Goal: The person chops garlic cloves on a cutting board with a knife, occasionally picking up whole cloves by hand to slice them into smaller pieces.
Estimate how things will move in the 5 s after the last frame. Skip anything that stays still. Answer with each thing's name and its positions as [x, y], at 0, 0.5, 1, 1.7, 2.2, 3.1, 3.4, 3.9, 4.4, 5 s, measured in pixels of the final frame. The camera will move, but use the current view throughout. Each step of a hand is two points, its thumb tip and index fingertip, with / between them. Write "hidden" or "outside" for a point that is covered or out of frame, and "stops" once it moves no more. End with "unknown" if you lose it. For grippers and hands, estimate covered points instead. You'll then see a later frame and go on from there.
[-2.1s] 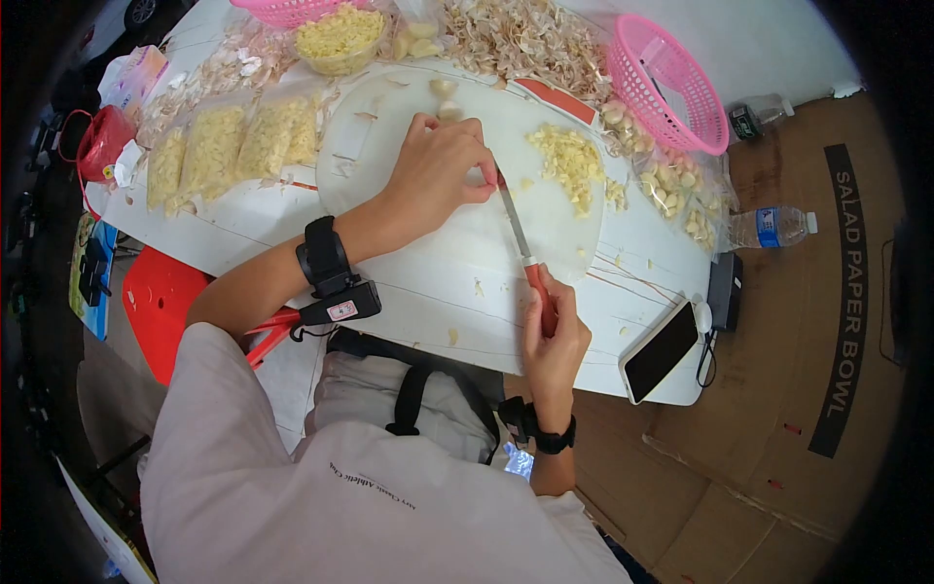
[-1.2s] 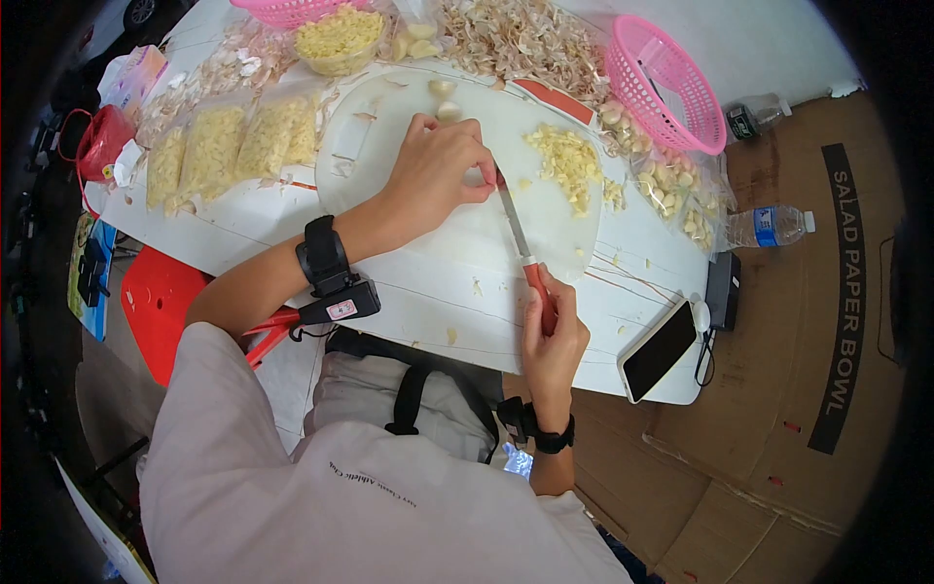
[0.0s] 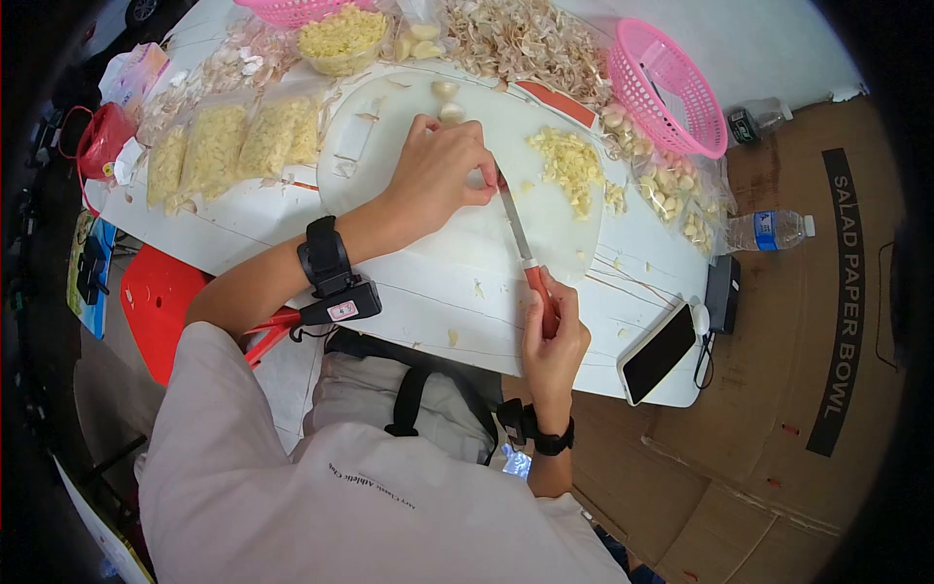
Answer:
red-handled knife: [525, 250] [526, 250] [525, 250] [523, 250] [523, 250] [524, 250] [520, 251] [537, 247] [528, 251] [555, 245]
left hand: [484, 193]/[484, 186] [483, 194]/[482, 185] [483, 192]/[483, 185] [485, 192]/[482, 185] [484, 192]/[482, 186] [483, 193]/[482, 186] [482, 193]/[480, 185] [487, 182]/[484, 178] [473, 141]/[486, 115] [477, 134]/[493, 92]
right hand: [533, 292]/[541, 275] [532, 291]/[542, 274] [530, 293]/[541, 274] [529, 292]/[539, 271] [531, 293]/[540, 270] [532, 292]/[540, 272] [526, 292]/[535, 270] [545, 294]/[554, 271] [538, 297]/[548, 276] [553, 288]/[564, 266]

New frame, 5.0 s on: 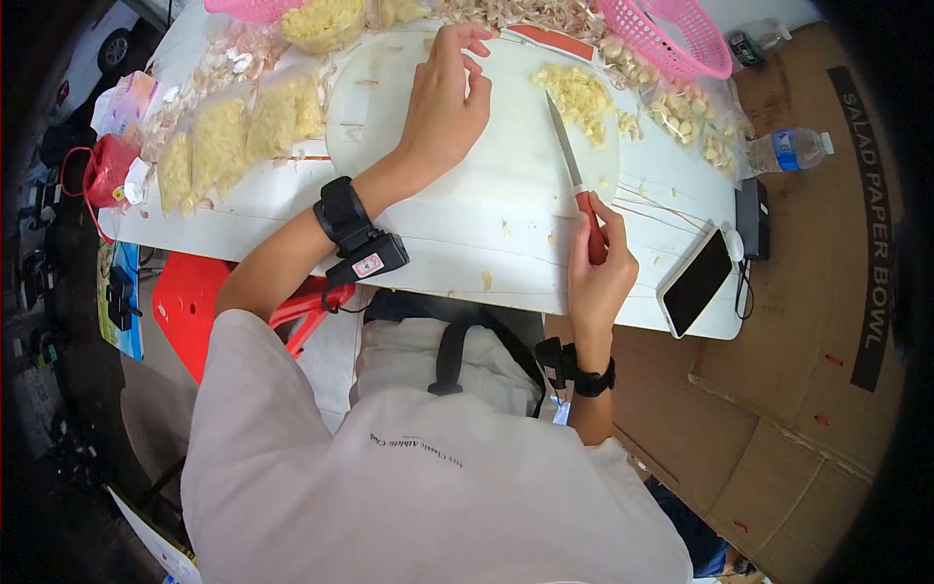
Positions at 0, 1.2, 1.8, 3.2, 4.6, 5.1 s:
red-handled knife: [575, 175] [562, 62] [566, 88] [550, 136] stops
left hand: [476, 77]/[483, 34] [497, 122]/[498, 99] [502, 115]/[499, 98] [502, 109]/[489, 97] stops
right hand: [580, 219]/[588, 195] [597, 115]/[599, 82] [586, 135]/[588, 98] [577, 183]/[564, 136] [577, 182]/[564, 139] [585, 173]/[573, 134]

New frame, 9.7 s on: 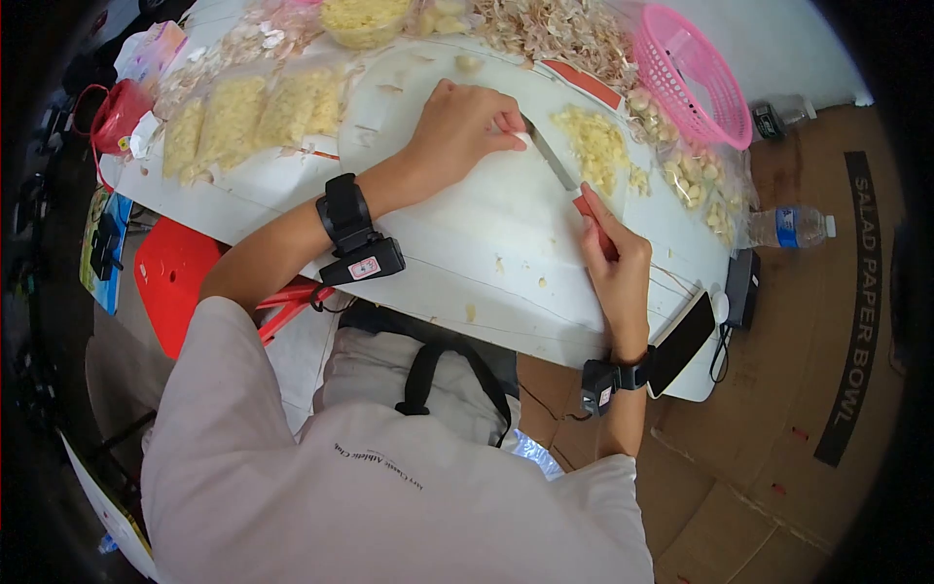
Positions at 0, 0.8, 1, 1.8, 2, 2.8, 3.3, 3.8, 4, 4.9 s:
red-handled knife: [568, 182] [568, 182] [566, 182] [565, 181] [565, 181] [577, 175] [581, 160] [569, 170] [567, 173] [567, 181]
right hand: [586, 226]/[586, 186] [588, 226]/[588, 183] [585, 229]/[585, 184] [585, 226]/[585, 184] [583, 228]/[583, 184] [594, 220]/[600, 187] [590, 194]/[599, 169] [573, 199]/[589, 164] [570, 205]/[587, 163] [568, 211]/[582, 177]

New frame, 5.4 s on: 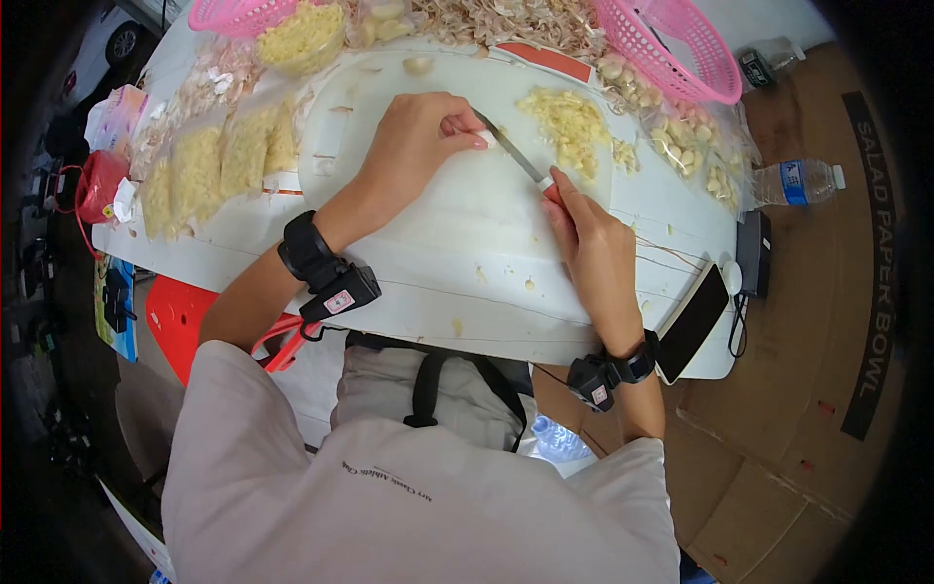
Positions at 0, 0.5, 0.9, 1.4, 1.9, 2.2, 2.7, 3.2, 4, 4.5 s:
red-handled knife: [536, 174] [534, 177] [537, 174] [566, 156] [548, 180] [548, 179] [563, 173] [585, 175] [604, 152] [607, 119]
peeled garlic clove: [486, 139] [487, 138] [487, 139] [493, 145] [492, 148] [490, 150] [476, 144] [482, 180] [491, 213] [493, 165]
left hand: [478, 141]/[473, 129] [476, 140]/[469, 130] [477, 142]/[471, 129] [483, 149]/[478, 138] [478, 149]/[473, 139] [477, 158]/[472, 145] [474, 152]/[475, 130] [471, 186]/[489, 166] [486, 225]/[497, 198] [494, 177]/[491, 154]
right hand: [546, 207]/[554, 169] [538, 211]/[550, 173] [542, 207]/[552, 172] [566, 193]/[578, 159] [564, 211]/[568, 184] [564, 211]/[569, 182] [576, 208]/[582, 174] [604, 209]/[607, 180] [616, 186]/[621, 152] [622, 148]/[628, 128]

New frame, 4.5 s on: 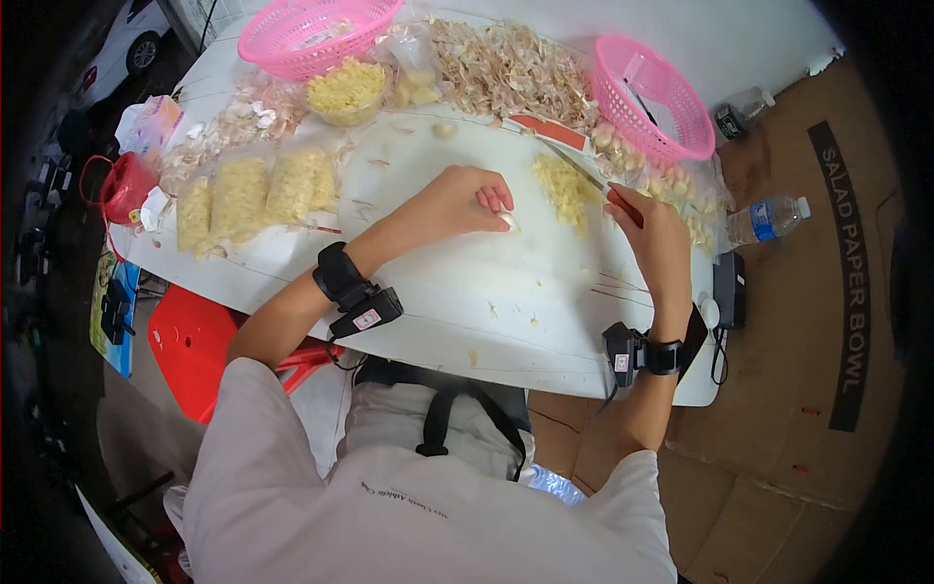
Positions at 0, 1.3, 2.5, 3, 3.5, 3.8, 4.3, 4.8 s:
red-handled knife: [598, 182] [564, 142] [545, 225] [536, 227] [539, 227] [538, 231] [535, 231] [531, 224]
left hand: [507, 231]/[505, 212] [500, 218]/[496, 201] [503, 209]/[494, 201] stops
right hand: [610, 206]/[615, 189] [577, 175]/[582, 156] [550, 259]/[556, 213] [539, 260]/[544, 215] [544, 257]/[550, 217] [543, 265]/[550, 221] [543, 268]/[548, 222] [538, 256]/[543, 219]

